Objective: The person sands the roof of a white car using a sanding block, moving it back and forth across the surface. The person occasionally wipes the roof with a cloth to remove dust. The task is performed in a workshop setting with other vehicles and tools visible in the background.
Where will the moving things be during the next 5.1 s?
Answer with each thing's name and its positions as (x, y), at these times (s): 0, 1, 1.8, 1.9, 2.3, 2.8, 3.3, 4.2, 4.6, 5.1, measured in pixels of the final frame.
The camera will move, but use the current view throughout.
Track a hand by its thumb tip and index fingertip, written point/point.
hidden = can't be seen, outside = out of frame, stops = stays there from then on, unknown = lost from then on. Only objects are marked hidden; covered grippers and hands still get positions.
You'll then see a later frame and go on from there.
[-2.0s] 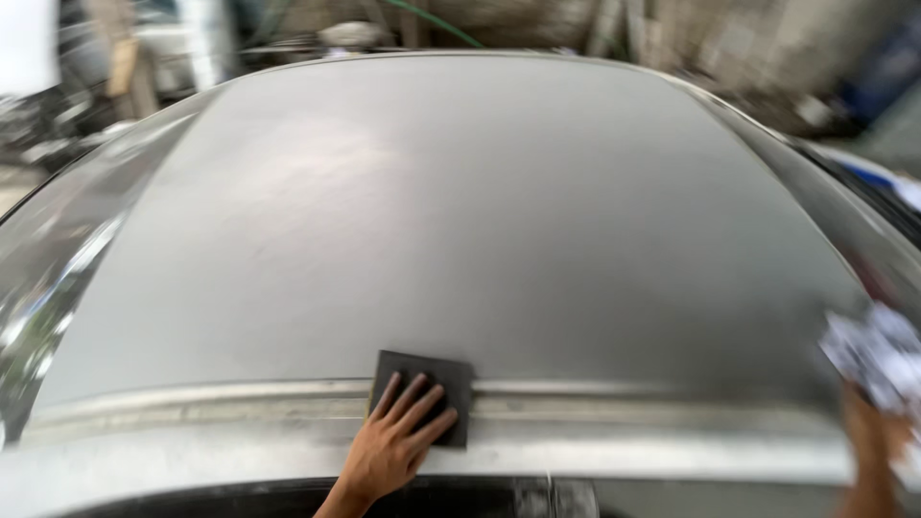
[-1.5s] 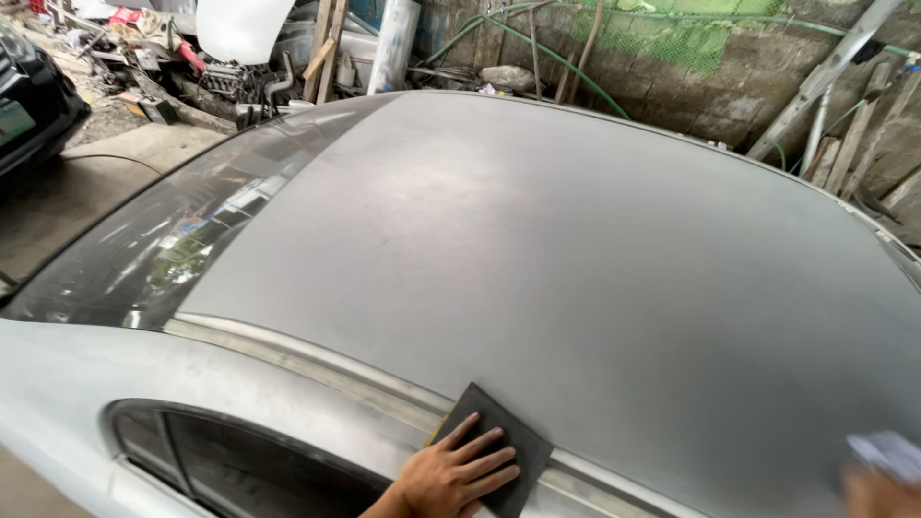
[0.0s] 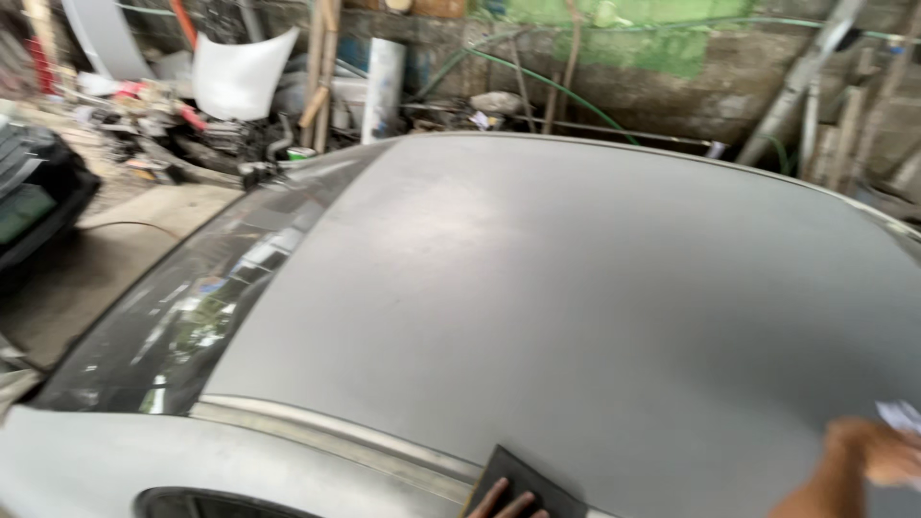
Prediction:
dark square sanding block: (524, 489) (511, 498) (511, 476) (503, 456) (475, 425) (554, 431) (549, 421) (702, 425) (823, 464) (765, 412)
large crumpled white cloth: (901, 417) (751, 319) outside outside stops
left hand: outside/(559, 505) outside (500, 514)/(506, 491) (490, 497)/(492, 464) (415, 437)/(422, 407) (423, 454)/(429, 418) (413, 446)/(423, 417) (397, 443)/(410, 415) (413, 456)/(419, 420) (417, 471)/(422, 426)
right hand: (847, 414)/(879, 408) (759, 380)/(772, 362) outside/(508, 476) (510, 498)/(489, 437) (445, 460)/(450, 416) (514, 447)/(536, 416) (524, 440)/(543, 408) (641, 420)/(657, 414) (672, 388)/(679, 395) (683, 375)/(694, 375)

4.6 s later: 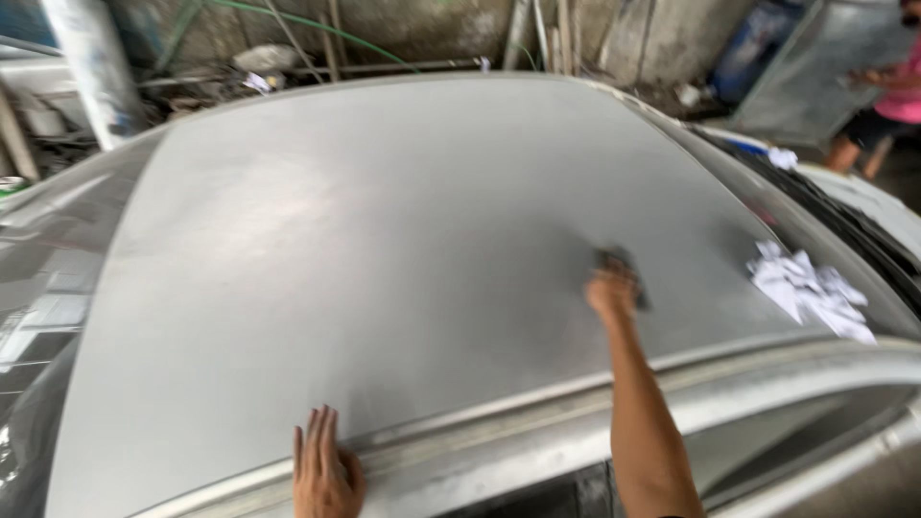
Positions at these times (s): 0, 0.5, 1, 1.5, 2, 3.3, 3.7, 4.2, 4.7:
dark square sanding block: (620, 278) (579, 262) (582, 255) (582, 241) (520, 227) (472, 356) (272, 295) (288, 252) (292, 230)
left hand: (338, 449)/(327, 414) (348, 460)/(334, 418) (350, 475)/(351, 439) (328, 486)/(335, 455) (319, 496)/(326, 456) (500, 384)/(499, 339) (320, 290)/(297, 263) (330, 247)/(311, 221) (328, 225)/(311, 199)
right hand: (519, 275)/(525, 278) (522, 261)/(529, 258) (522, 254)/(526, 255) (487, 243)/(491, 247) (477, 237)/(481, 226) (519, 338)/(508, 315) (528, 360)/(514, 334) (543, 379)/(526, 346) (550, 384)/(534, 355)

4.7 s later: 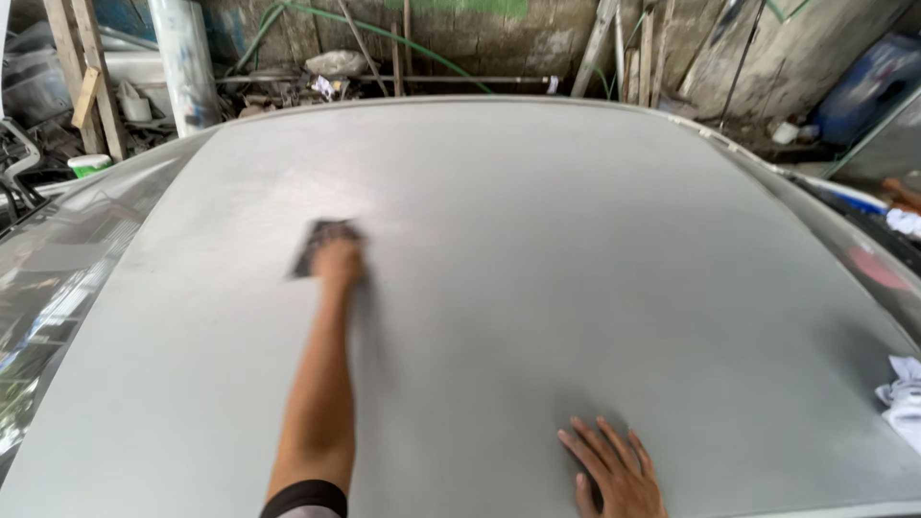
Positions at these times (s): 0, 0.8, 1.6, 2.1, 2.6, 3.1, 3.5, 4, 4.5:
dark square sanding block: (325, 248) (462, 284) (404, 354) (331, 398) (101, 479) (321, 391) (393, 406) (419, 439) (373, 462)
left hand: (363, 246)/(350, 216) (459, 320)/(474, 286) (415, 389)/(419, 348) (363, 418)/(348, 377) (164, 422)/(128, 400) (352, 394)/(323, 356) (422, 426)/(411, 382) (442, 454)/(425, 405) (390, 474)/(365, 425)
right hand: (586, 471)/(571, 432) (590, 460)/(573, 417) (593, 422)/(578, 386) (576, 407)/(564, 373) (568, 406)/(556, 372) (600, 417)/(584, 380) (616, 416)/(597, 381) (612, 423)/(594, 386) (607, 414)/(589, 380)

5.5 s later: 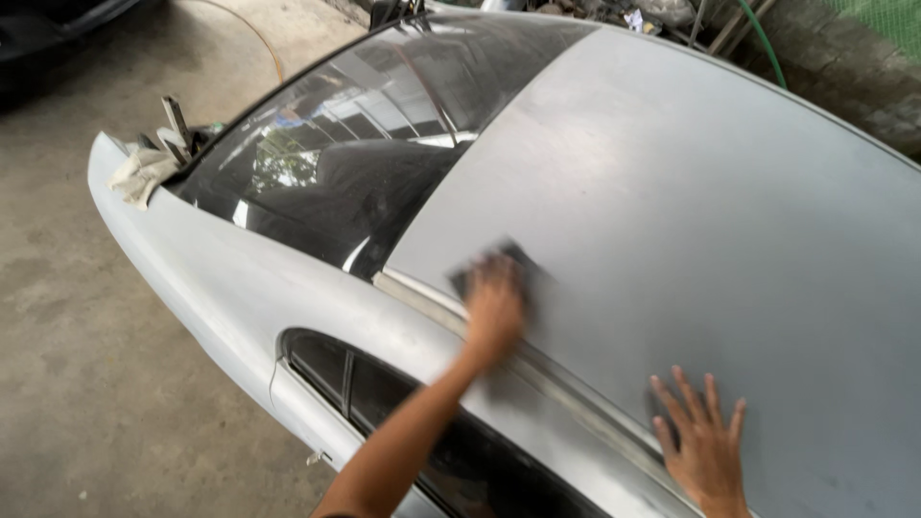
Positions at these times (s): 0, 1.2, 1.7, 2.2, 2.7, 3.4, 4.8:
dark square sanding block: (498, 278) (484, 219) (537, 264) (497, 199) (471, 169) (539, 278) (701, 452)
left hand: (516, 302)/(509, 269) (509, 224)/(488, 197) (542, 257)/(530, 224) (526, 208)/(511, 181) (512, 174)/(490, 151) (558, 303)/(554, 264) (598, 442)/(614, 436)
right hand: (660, 426)/(661, 387) (662, 439)/(660, 397) (658, 440)/(658, 402) (648, 446)/(659, 409) (650, 449)/(657, 411) (657, 428)/(652, 385) (731, 485)/(697, 425)

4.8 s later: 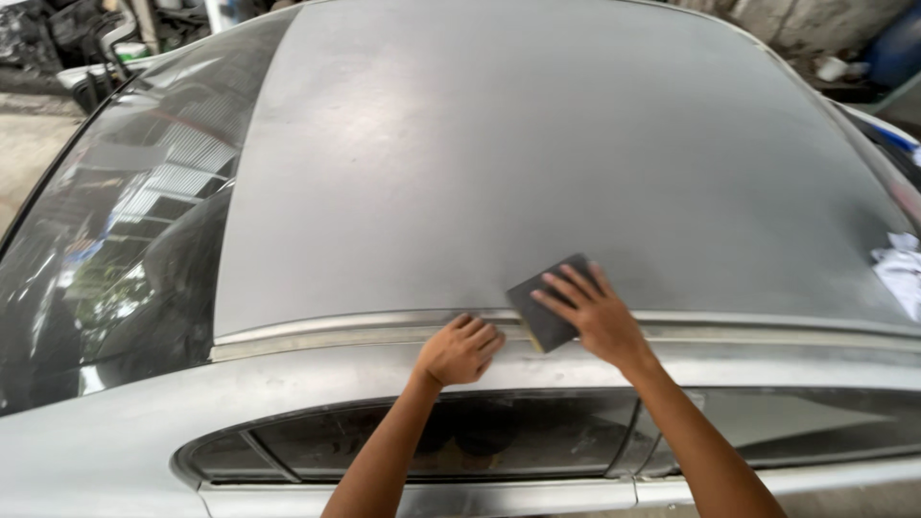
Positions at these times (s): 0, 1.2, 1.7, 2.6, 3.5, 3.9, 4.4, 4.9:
dark square sanding block: (557, 302) (617, 268) (620, 252) (661, 365) (649, 279) (692, 282) (557, 281) (582, 282)
left hand: (490, 349)/(498, 336) (478, 342)/(495, 326) (471, 340)/(488, 321) (483, 353)/(491, 335) (483, 354)/(490, 339) (467, 356)/(482, 335) (537, 372)/(561, 345) (530, 383)/(551, 351)
right hand: (589, 309)/(541, 285) (599, 282)/(602, 247) (591, 259)/(602, 255) (707, 384)/(636, 357) (672, 295)/(650, 274) (679, 309)/(681, 272) (541, 312)/(537, 277) (581, 297)/(587, 260)

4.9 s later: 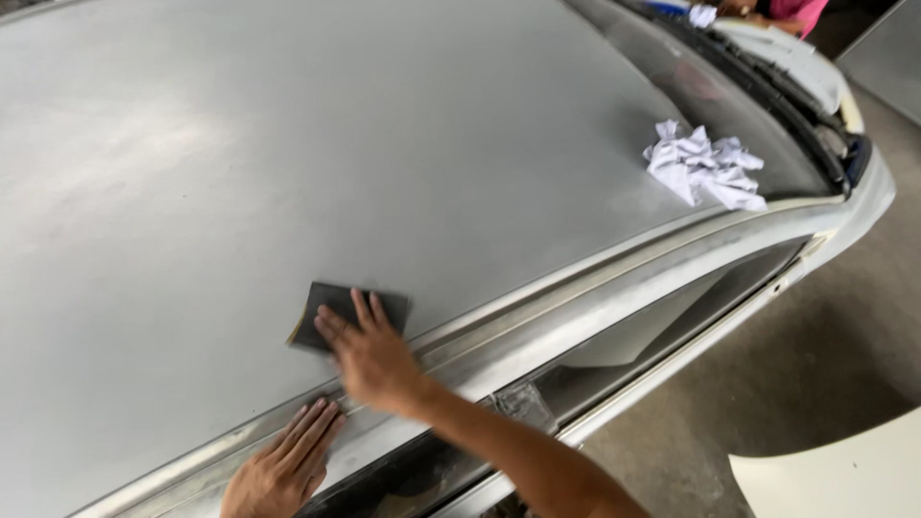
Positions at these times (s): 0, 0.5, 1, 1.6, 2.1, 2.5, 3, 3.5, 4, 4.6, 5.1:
dark square sanding block: (347, 318) (331, 308) (319, 296) (344, 214) (395, 250) (393, 293) (392, 295) (397, 279) (294, 329) (326, 318) (305, 314)
left hand: (332, 454)/(339, 411) (306, 432)/(314, 387) (309, 395)/(303, 349) (301, 406)/(299, 357) (316, 383)/(295, 344) (334, 375)/(324, 334) (331, 374)/(327, 336) (322, 379)/(308, 337) (315, 366)/(311, 324) (360, 318)/(349, 278) (317, 307)/(293, 273)
right hand: (353, 335)/(341, 292) (355, 299)/(343, 267) (339, 284)/(333, 257) (339, 227)/(334, 217) (386, 284)/(377, 250) (393, 311)/(389, 277) (385, 326)/(378, 288) (391, 299)/(382, 268) (301, 361)/(289, 346) (403, 294)/(394, 270) (404, 301)/(393, 276)

